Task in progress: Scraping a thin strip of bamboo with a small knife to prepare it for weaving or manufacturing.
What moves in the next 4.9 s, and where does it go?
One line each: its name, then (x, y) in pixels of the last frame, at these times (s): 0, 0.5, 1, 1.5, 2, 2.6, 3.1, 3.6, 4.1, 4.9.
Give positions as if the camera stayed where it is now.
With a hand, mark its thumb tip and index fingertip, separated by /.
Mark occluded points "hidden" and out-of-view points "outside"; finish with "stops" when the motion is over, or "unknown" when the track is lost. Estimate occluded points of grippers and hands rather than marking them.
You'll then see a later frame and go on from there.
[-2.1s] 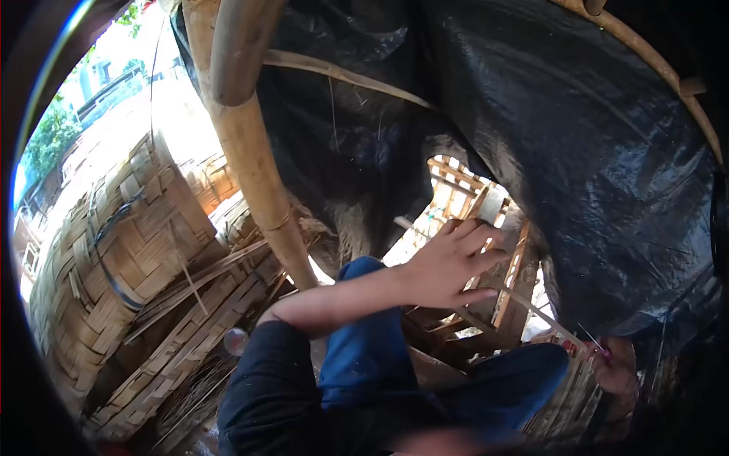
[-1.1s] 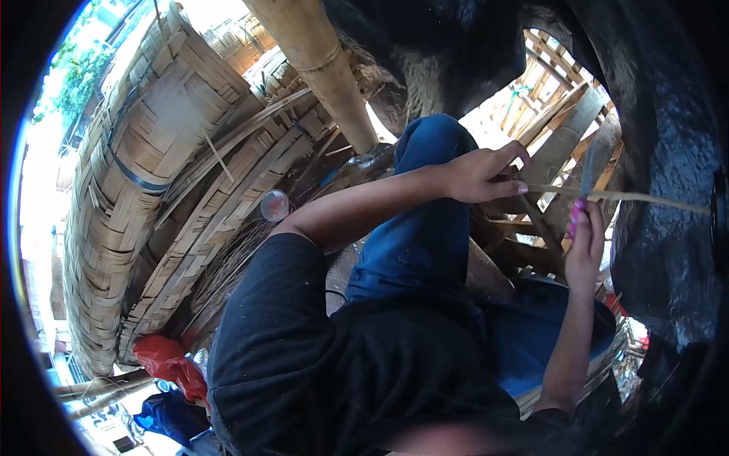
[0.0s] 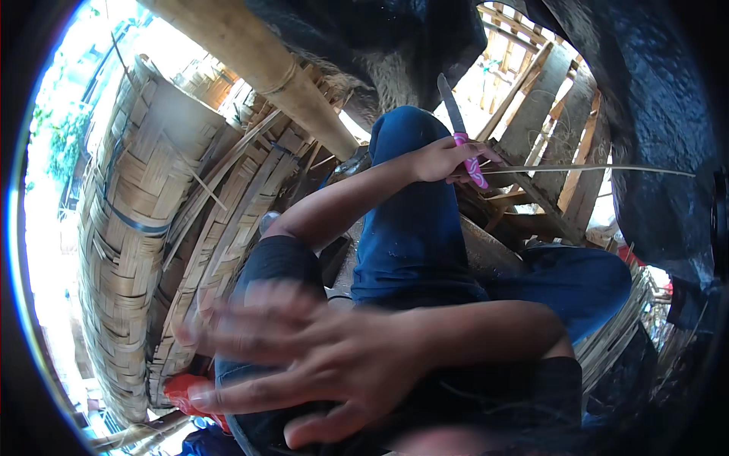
thin bamboo strip: (541, 168) (535, 170) (530, 171) (538, 175) (536, 159) (531, 149) (484, 151) (480, 152) (495, 153) (521, 154)
small knife with pink handle: (460, 135) (466, 134) (472, 135) (478, 138) (474, 123) (472, 116) (451, 114) (439, 120) (432, 121) (433, 125)
left hand: (483, 147)/(500, 166) (485, 147)/(502, 166) (491, 147)/(507, 165) (497, 151)/(509, 167) (486, 146)/(508, 151) (493, 123)/(506, 151) (474, 121)/(492, 145) (457, 125)/(472, 143) (452, 124)/(464, 144) (451, 128)/(469, 148)
right hand: (284, 360)/(234, 316) (296, 300)/(253, 266) (339, 263)/(315, 240) (355, 220)/(343, 197) (444, 181)/(432, 154) (375, 295)/(363, 283) (435, 356)/(430, 316) (514, 320)/(527, 294) (595, 328)/(614, 309) (561, 322)/(581, 294)

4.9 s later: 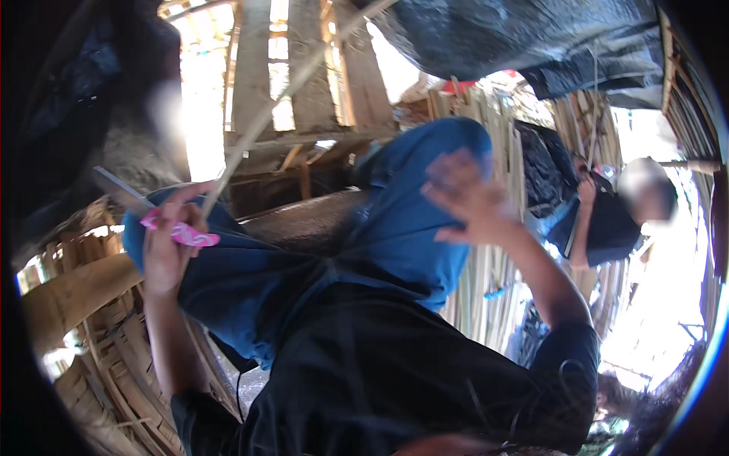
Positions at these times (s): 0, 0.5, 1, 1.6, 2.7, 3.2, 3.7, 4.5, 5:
thin bamboo strip: (251, 135) (313, 124) (311, 104) (321, 47) outside (301, 20) (296, 29) (293, 35) (290, 30)
small knife with pink handle: (153, 214) (194, 265) (354, 108) outside (295, 23) (278, 60) (283, 65) outside (315, 32)
left hand: (164, 202)/(202, 185) (220, 245)/(232, 212) (250, 251)/(252, 250) (244, 264)/(256, 268) (268, 57)/(274, 59) (264, 74)/(273, 71) (267, 79)/(272, 82) (264, 83)/(268, 93) (260, 84)/(263, 88)
right hand: (440, 220)/(435, 182) (263, 289)/(246, 256) (358, 136)/(355, 121) outside (304, 36)/(318, 36) (285, 76)/(303, 69) (291, 78)/(308, 75) outside/(410, 7) (321, 34)/(335, 42)

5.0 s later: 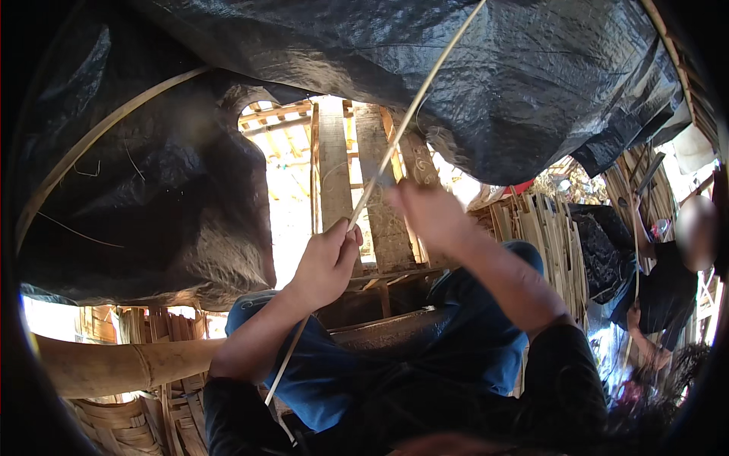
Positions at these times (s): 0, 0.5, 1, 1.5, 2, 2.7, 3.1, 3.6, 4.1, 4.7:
thin bamboo strip: (370, 188) (369, 190) (369, 187) (371, 185) (358, 177) (361, 186) (369, 186) (341, 198) (329, 211) (326, 218)
small knife with pink handle: (390, 185) (408, 165) (411, 144) (411, 126) (489, 107) (430, 86) (411, 95) (351, 159) (343, 169) (361, 138)
left hand: (351, 237)/(354, 240) (347, 242)/(350, 247) (345, 244)/(349, 251) (338, 252)/(341, 259) (323, 282)/(332, 300) (339, 252)/(351, 256) (368, 206)/(370, 221) (348, 190)/(360, 203) (333, 207)/(343, 202) (333, 206)/(342, 203)
right hand: (395, 189)/(407, 191) (402, 178)/(416, 174) (420, 145)/(430, 148) (413, 130)/(427, 142) (493, 100)/(489, 115) (428, 85)/(416, 107) (395, 106)/(391, 123) (361, 165)/(379, 170) (349, 183)/(375, 184) (359, 145)/(380, 147)

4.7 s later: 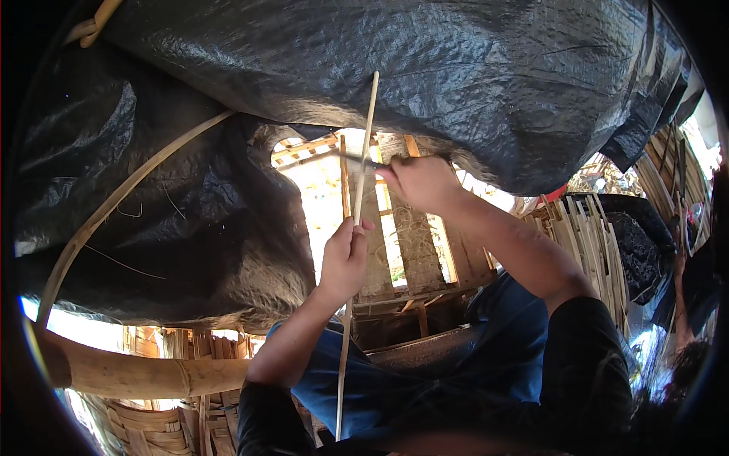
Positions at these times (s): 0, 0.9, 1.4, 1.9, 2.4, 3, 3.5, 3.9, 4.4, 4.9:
thin bamboo strip: (354, 245) (363, 249) (363, 252) (350, 246) (349, 247) (353, 246) (353, 254) (360, 259) (364, 261) (359, 256)
small knife with pink handle: (382, 168) (391, 181) (413, 137) (376, 183) (379, 179) (425, 132) (389, 162) (392, 165) (412, 144) (393, 172)
left hand: (359, 234)/(368, 231) (370, 254)/(376, 252) (367, 256)/(375, 254) (354, 239)/(364, 244) (354, 239)/(363, 244) (358, 243)/(373, 245) (355, 231)/(365, 241) (364, 244)/(371, 252) (367, 254)/(373, 259) (364, 244)/(369, 248)
right hand: (379, 175)/(401, 174) (392, 189)/(411, 189) (414, 140)/(432, 153) (376, 193)/(397, 187) (378, 189)/(401, 184) (428, 135)/(441, 153) (384, 179)/(405, 179) (388, 179)/(410, 186) (408, 148)/(433, 175) (391, 180)/(417, 185)

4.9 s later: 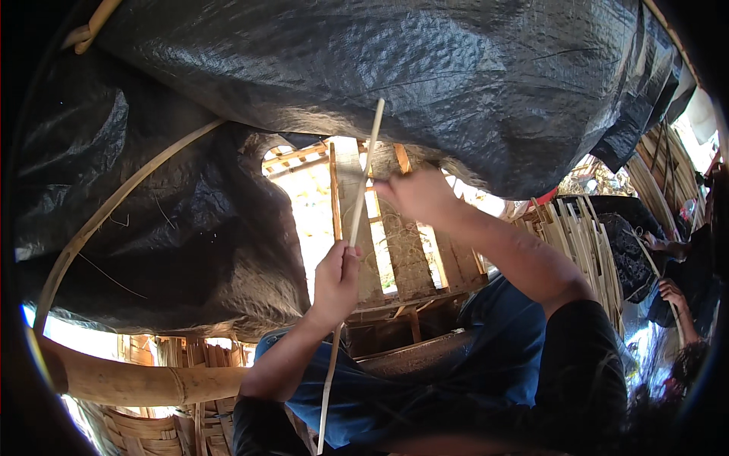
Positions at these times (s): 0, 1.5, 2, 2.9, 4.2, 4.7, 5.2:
thin bamboo strip: (347, 264) (345, 257) (345, 257) (352, 267) (356, 255) (349, 243) (366, 246)
small knife with pink handle: (379, 180) (454, 133) (377, 211) (394, 160) (423, 122) (424, 122) (366, 201)
left hand: (352, 253)/(358, 257) (349, 261)/(356, 267) (346, 236)/(357, 247) (350, 244)/(359, 258) (352, 263)/(357, 278) (347, 247)/(357, 258) (361, 245)/(374, 250)
right hand: (378, 189)/(404, 192) (447, 127)/(460, 146) (372, 216)/(388, 213) (389, 167)/(409, 174) (427, 128)/(440, 148) (412, 140)/(423, 146) (377, 216)/(383, 203)

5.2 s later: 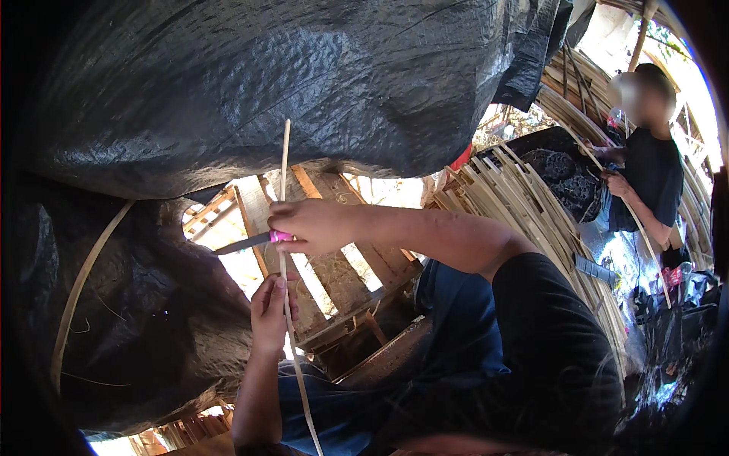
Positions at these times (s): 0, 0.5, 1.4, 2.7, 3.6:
thin bamboo strip: (284, 279) (305, 259) (270, 275) (271, 280) (277, 291)
small knife with pink handle: (268, 237) (300, 146) (277, 219) hidden (299, 259)
left hand: (279, 279)/(294, 280) (313, 298)/(327, 304) (276, 294)/(287, 290) (276, 292)/(285, 290) (280, 297)/(291, 299)
right hand: (282, 247)/(284, 233) (302, 164)/(309, 151) (279, 229)/(299, 226) (282, 250)/(294, 240) (305, 276)/(315, 263)

